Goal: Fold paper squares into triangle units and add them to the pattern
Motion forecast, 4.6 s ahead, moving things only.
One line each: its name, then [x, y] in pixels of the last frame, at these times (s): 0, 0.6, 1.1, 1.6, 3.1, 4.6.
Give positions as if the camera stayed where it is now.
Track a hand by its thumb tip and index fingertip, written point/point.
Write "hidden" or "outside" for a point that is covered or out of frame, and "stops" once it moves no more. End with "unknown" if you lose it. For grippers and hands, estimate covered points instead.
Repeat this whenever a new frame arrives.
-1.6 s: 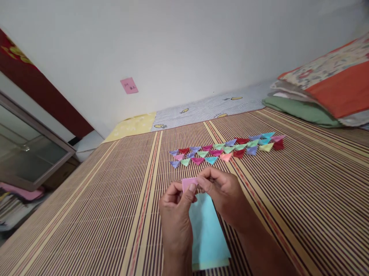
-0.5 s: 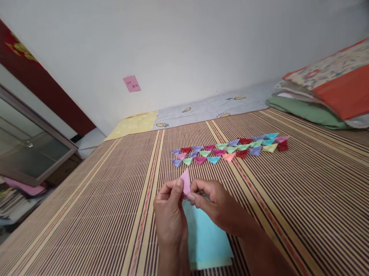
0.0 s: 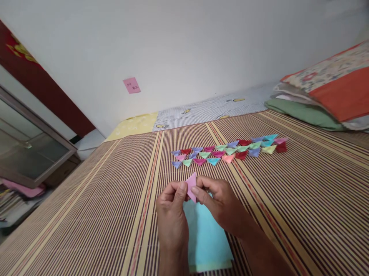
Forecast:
pink folded paper: [191, 186] [192, 187] [196, 187] [194, 189] [195, 185] [204, 192]
left hand: [186, 182]/[187, 194] [189, 183]/[186, 185] [190, 181]/[193, 187] [193, 180]/[197, 179] [203, 183]/[202, 185] [214, 197]/[207, 203]
right hand: [193, 187]/[200, 202] [196, 187]/[201, 192] [201, 185]/[196, 185] [205, 181]/[191, 187] [202, 178]/[198, 182] [203, 180]/[205, 187]

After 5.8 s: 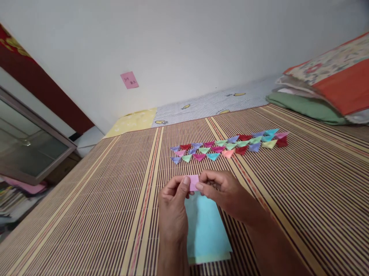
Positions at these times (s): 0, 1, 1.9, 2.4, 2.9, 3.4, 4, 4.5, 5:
pink folded paper: [193, 183] [189, 180] [184, 184] [188, 179] stops
left hand: [189, 177]/[192, 184] [184, 177]/[184, 182] [183, 177]/[178, 177] [188, 184]/[185, 177] [186, 182]/[186, 181] [186, 180]/[185, 183] [188, 178]/[185, 181] stops
right hand: [197, 185]/[203, 194] [191, 181]/[198, 193] [190, 185]/[181, 182] [197, 184]/[188, 178] [195, 182]/[191, 182] [191, 179]/[193, 185] [189, 176]/[193, 184] stops

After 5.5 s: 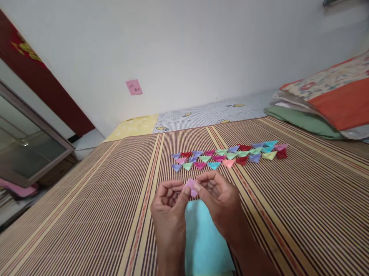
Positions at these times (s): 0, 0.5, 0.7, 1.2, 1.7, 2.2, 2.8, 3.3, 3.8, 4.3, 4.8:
pink folded paper: [191, 188] [192, 185] [192, 186] [193, 187] [193, 186] [193, 189] [197, 197] [194, 190] [198, 196] [193, 185] [190, 185]
left hand: [189, 185]/[180, 184] [191, 186]/[185, 183] [191, 187]/[187, 183] [194, 187]/[189, 183] [192, 185]/[189, 183] [193, 186]/[194, 193] [196, 192]/[193, 200] [196, 189]/[196, 194] [203, 195]/[201, 202] [191, 186]/[192, 191] [190, 186]/[190, 179]
right hand: [193, 183]/[197, 182] [197, 181]/[196, 190] [196, 181]/[194, 189] [196, 183]/[196, 193] [196, 183]/[196, 192] [194, 184]/[196, 193] [197, 187]/[200, 199] [196, 186]/[198, 195] [199, 186]/[198, 197] [194, 188]/[192, 185] [196, 188]/[189, 187]

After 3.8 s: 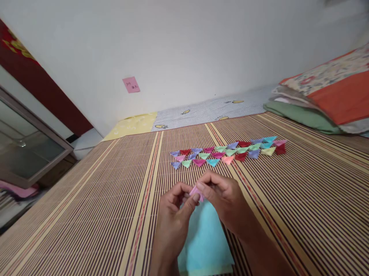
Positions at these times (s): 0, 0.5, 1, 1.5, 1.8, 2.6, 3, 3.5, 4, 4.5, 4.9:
pink folded paper: [197, 193] [192, 182] [188, 182] [189, 183] [188, 184] [193, 190] [191, 188] [192, 191] [193, 193] [195, 193] [186, 194]
left hand: [202, 192]/[200, 199] [190, 184]/[191, 188] [189, 183]/[189, 177] [188, 185]/[189, 178] [187, 183]/[184, 176] [195, 187]/[186, 182] [195, 186]/[184, 181] [190, 184]/[183, 186] [193, 185]/[185, 188] [193, 185]/[194, 193] [186, 184]/[184, 192]
right hand: [198, 184]/[197, 194] [192, 185]/[191, 182] [195, 185]/[188, 185] [198, 181]/[191, 186] [198, 182]/[189, 185] [198, 183]/[200, 191] [195, 184]/[199, 193] [195, 185]/[200, 195] [195, 185]/[201, 196] [196, 186]/[201, 196] [195, 195]/[186, 196]

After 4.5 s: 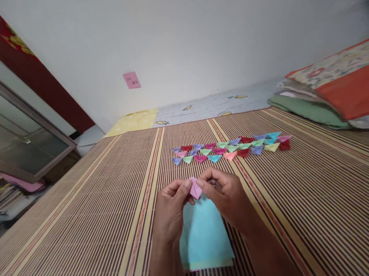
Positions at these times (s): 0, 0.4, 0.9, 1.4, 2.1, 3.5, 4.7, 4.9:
pink folded paper: [195, 188] [186, 189] [189, 186] [191, 185] [193, 181] [193, 180] stops
left hand: [193, 180]/[195, 188] [186, 179]/[185, 187] [190, 181]/[191, 188] [190, 182]/[195, 187] [193, 182]/[195, 184] [194, 180]/[195, 186] [191, 179]/[193, 179] [191, 179]/[192, 178]
right hand: [197, 181]/[201, 191] [196, 190]/[187, 191] [193, 187]/[193, 194] [197, 185]/[199, 192] [197, 180]/[198, 177] [195, 178]/[199, 190] stops

